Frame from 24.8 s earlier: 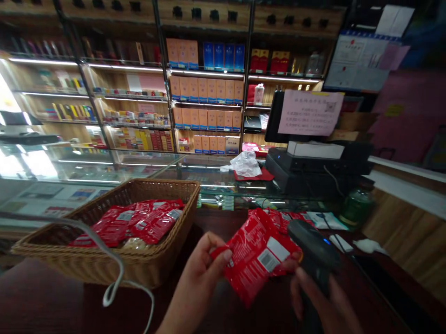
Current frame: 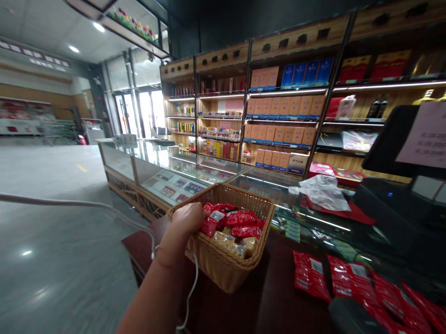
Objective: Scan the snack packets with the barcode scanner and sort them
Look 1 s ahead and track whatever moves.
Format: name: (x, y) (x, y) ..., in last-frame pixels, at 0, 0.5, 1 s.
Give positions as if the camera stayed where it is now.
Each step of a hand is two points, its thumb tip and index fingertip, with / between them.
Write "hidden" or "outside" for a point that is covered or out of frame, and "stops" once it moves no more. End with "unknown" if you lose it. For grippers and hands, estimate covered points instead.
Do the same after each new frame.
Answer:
red snack packet: (210, 221) (231, 209) outside
left hand: (207, 212)/(202, 218) (236, 208)/(235, 206) outside/(337, 329)

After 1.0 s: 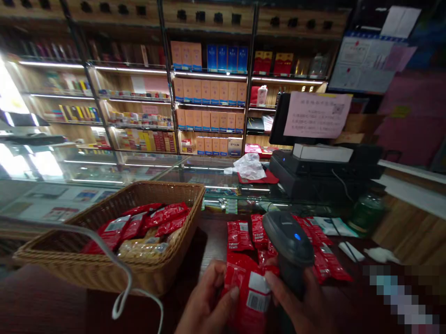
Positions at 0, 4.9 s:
left hand: (240, 287)/(239, 284) (234, 287)/(232, 266)

